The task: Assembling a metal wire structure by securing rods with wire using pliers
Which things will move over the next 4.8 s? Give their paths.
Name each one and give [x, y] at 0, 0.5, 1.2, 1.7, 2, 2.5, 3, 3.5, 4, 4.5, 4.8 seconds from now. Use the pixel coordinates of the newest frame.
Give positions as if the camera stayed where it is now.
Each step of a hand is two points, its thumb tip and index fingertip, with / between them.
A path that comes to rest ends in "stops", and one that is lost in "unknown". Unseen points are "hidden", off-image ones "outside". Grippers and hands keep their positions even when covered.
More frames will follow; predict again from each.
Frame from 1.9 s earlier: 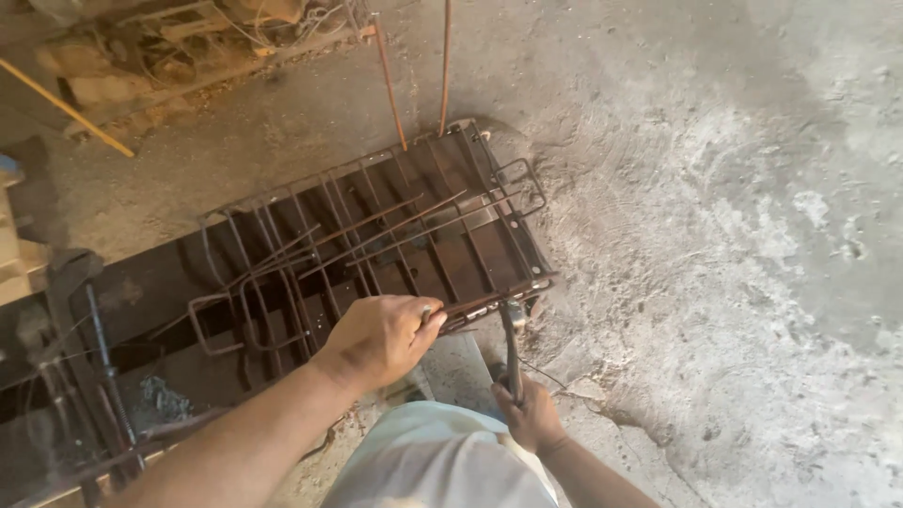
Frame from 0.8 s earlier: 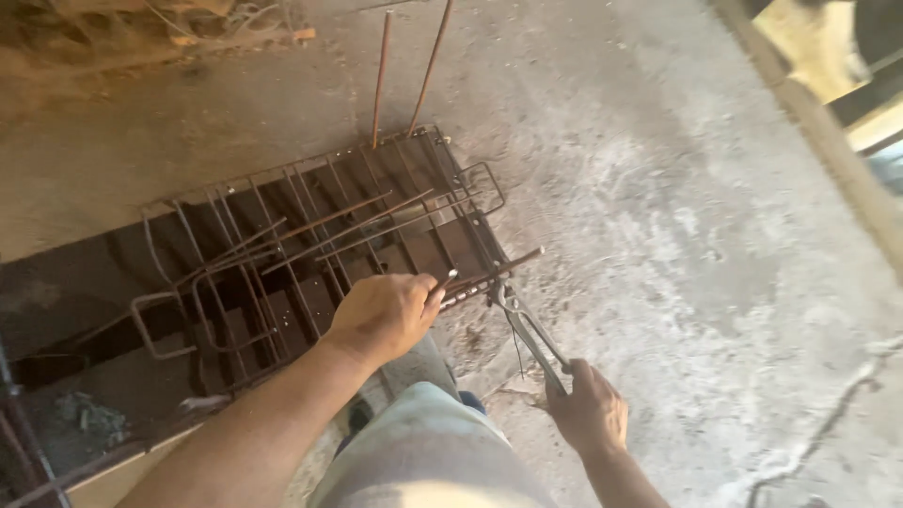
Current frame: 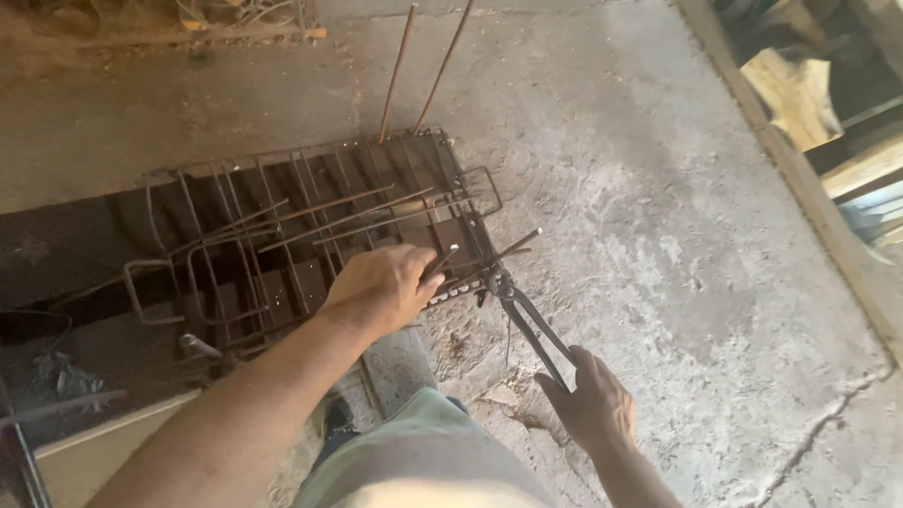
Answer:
long-handled steel pincer pliers: [532, 329] [548, 348] [604, 377] [586, 377] [564, 394] [564, 384] [529, 324] [520, 322] [521, 322] [519, 327] [516, 329]
left hand: [441, 282]/[431, 255] [470, 348]/[463, 322] [505, 316]/[506, 324] [551, 351]/[542, 332] [576, 381]/[562, 400] [515, 348]/[505, 337] [533, 311]/[534, 317] [523, 315]/[525, 319] [511, 318]/[514, 321] [511, 318]/[507, 311] [515, 321]/[510, 313]
right hand: [538, 377]/[571, 351] [574, 365]/[565, 377] [594, 414]/[580, 420] [576, 415]/[562, 422] [555, 425]/[541, 449] [558, 441]/[545, 425] [545, 359]/[526, 348] [538, 361]/[535, 371] [539, 358]/[525, 353] [537, 364]/[513, 355] [532, 370]/[531, 383]

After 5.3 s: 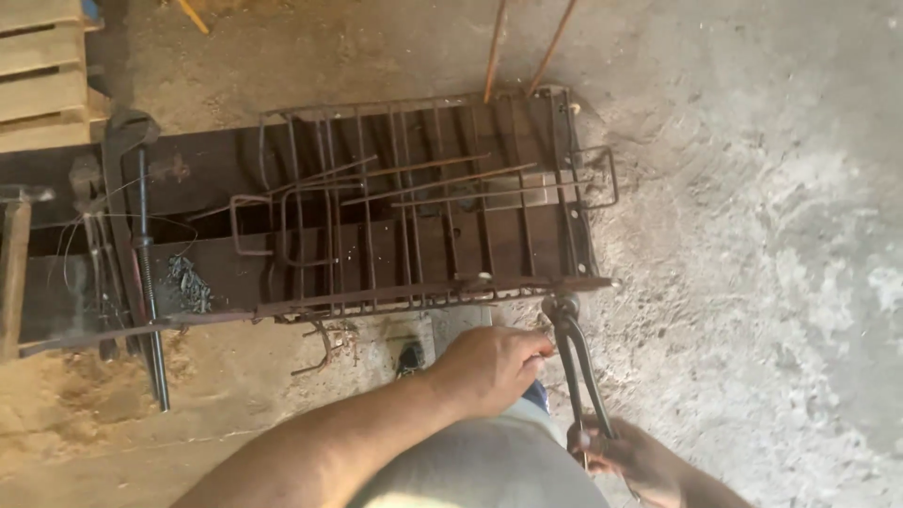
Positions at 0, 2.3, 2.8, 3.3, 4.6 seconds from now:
long-handled steel pincer pliers: [577, 370] hidden hidden [482, 414] [509, 338]
left hand: [542, 361]/[549, 358] [228, 408]/[243, 405] [169, 306]/[188, 303] [199, 321]/[205, 330] [499, 352]/[497, 348]

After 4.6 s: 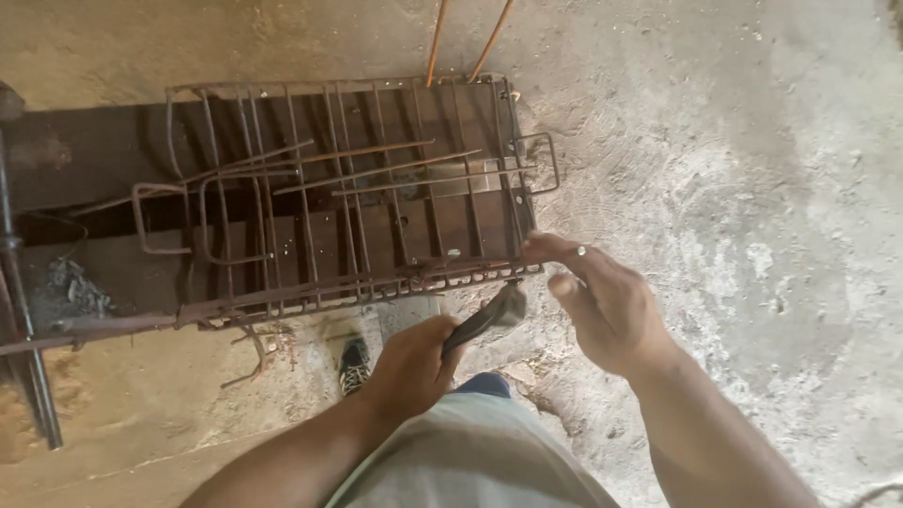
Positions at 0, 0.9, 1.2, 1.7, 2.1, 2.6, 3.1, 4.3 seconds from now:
long-handled steel pincer pliers: [471, 327] [478, 329] [480, 328] [472, 321] [452, 332] [327, 417] [302, 429] [222, 452]
left hand: [462, 342]/[459, 339] [453, 345]/[451, 337] [453, 344]/[452, 337] [445, 344]/[445, 338] [435, 354]/[432, 346] [328, 434]/[316, 444] [292, 455]/[289, 463] [225, 474]/[232, 481]
right hand: [564, 283]/[531, 244] [551, 261]/[524, 259] [547, 261]/[520, 260] [549, 266]/[523, 265] [532, 268]/[520, 265] [412, 328]/[426, 279] [384, 309]/[413, 261] [381, 320]/[412, 286]

